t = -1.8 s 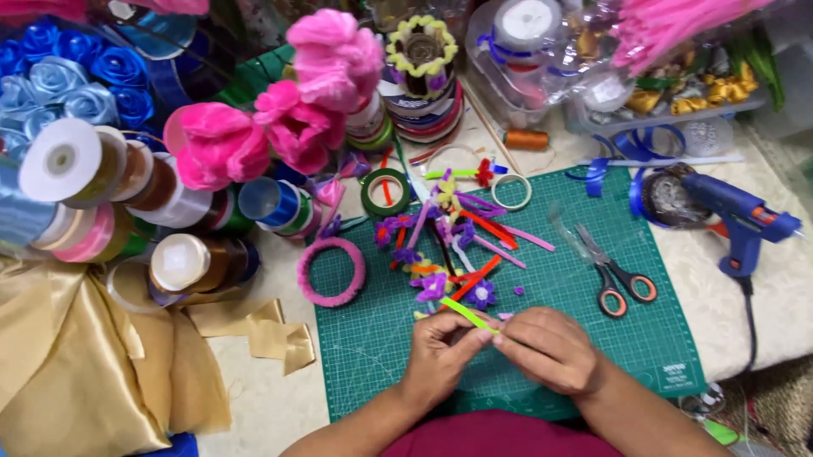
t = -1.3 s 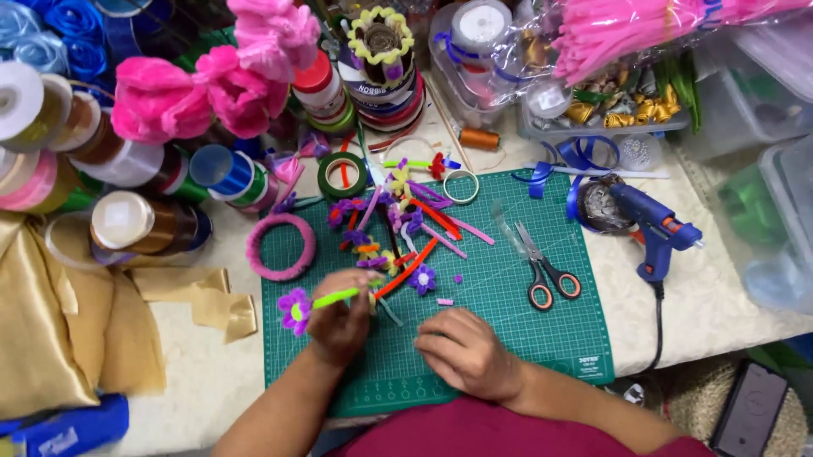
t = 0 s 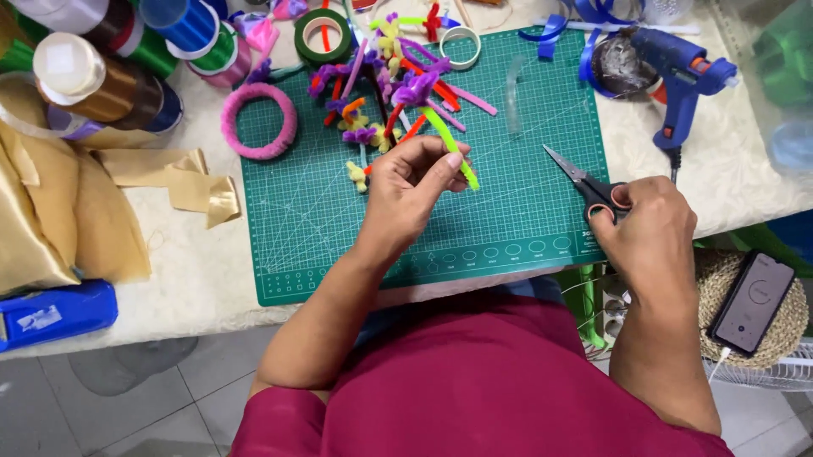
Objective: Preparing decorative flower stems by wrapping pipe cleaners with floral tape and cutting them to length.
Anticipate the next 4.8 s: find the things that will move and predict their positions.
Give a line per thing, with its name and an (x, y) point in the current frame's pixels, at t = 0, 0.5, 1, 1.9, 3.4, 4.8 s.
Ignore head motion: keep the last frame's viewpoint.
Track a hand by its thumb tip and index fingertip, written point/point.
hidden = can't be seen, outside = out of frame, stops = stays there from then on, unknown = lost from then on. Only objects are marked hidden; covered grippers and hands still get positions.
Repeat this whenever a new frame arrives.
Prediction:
purple pipe-cleaner flower with lime green stem: (437, 124) (493, 86) (502, 93) (493, 101) (492, 111) (500, 112)
black and orange scissors: (587, 187) (572, 154) (535, 214) (528, 210) (542, 208) (533, 205)
left hand: (458, 159)/(461, 162) (507, 116)/(510, 115) (520, 120)/(518, 120) (507, 128)/(507, 127) (507, 135)/(507, 136) (508, 133)/(506, 137)
right hand: (604, 212)/(619, 198) (578, 178)/(595, 169) (530, 246)/(523, 247) (519, 243)/(530, 252) (560, 243)/(543, 250) (527, 238)/(562, 242)

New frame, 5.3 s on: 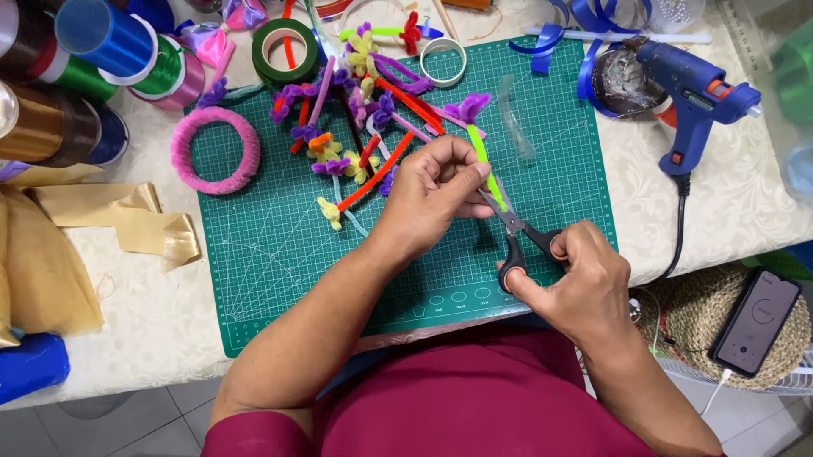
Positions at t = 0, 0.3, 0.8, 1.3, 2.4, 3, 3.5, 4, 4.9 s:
purple pipe-cleaner flower with lime green stem: (479, 147) (477, 147) (475, 149) (477, 150) (460, 144) (434, 76) (397, 56) (370, 40) (382, 46)
black and orange scissors: (514, 227) (514, 227) (513, 228) (510, 221) (499, 209) (478, 152) (448, 130) (431, 112) (432, 110)
left hand: (487, 167)/(486, 171) (483, 165)/(484, 171) (479, 164)/(480, 168) (478, 163)/(480, 167) (467, 149)/(461, 154) (442, 82)/(431, 82) (406, 64)/(397, 65) (373, 33)/(372, 42) (385, 39)/(380, 45)
right hand: (516, 265)/(557, 260) (515, 267)/(558, 267) (515, 267)/(556, 272) (511, 261)/(553, 259) (499, 251)/(545, 241) (483, 203)/(530, 198) (454, 182)/(501, 162) (440, 161)/(484, 144) (441, 160)/(484, 141)

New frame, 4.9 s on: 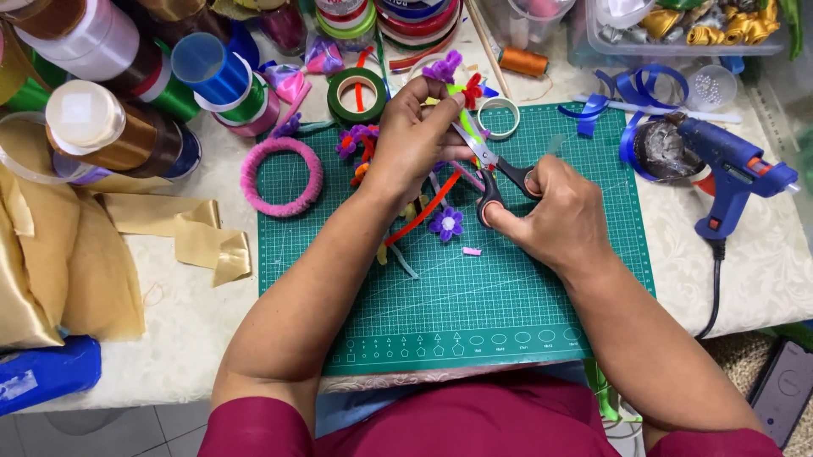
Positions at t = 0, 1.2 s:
purple pipe-cleaner flower with lime green stem: (459, 104) (439, 79)
black and orange scissors: (489, 161) (518, 214)
left hand: (463, 98)/(456, 102) (441, 68)/(434, 78)
right hand: (492, 207)/(536, 194) (562, 260)/(547, 239)

